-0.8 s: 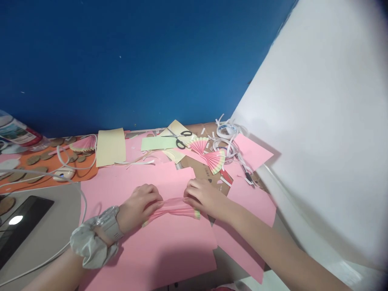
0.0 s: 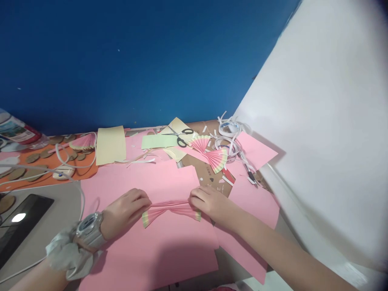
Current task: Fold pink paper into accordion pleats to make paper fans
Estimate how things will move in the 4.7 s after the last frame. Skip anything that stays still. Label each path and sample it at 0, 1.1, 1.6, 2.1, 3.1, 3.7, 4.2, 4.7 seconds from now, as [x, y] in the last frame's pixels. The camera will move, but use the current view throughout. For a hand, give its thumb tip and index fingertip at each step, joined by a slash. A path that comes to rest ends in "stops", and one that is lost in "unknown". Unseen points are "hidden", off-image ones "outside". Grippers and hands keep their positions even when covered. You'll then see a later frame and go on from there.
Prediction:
pleated pink paper fan with yellow-green edges: [171, 208] [169, 207] [168, 211] [168, 211] [168, 217] [168, 206] [174, 211] [176, 211]
left hand: [146, 205]/[151, 207] [140, 207]/[143, 210] [132, 216]/[145, 213] [143, 214]/[143, 219] [151, 220]/[153, 216] [149, 208]/[152, 209] [157, 218]/[162, 216] [162, 223]/[171, 216]
right hand: [198, 202]/[195, 206] [200, 198]/[198, 203] [205, 207]/[194, 206] [201, 208]/[195, 208] [187, 211]/[189, 211] [181, 207]/[179, 204] [191, 212]/[187, 214] [187, 219]/[184, 216]

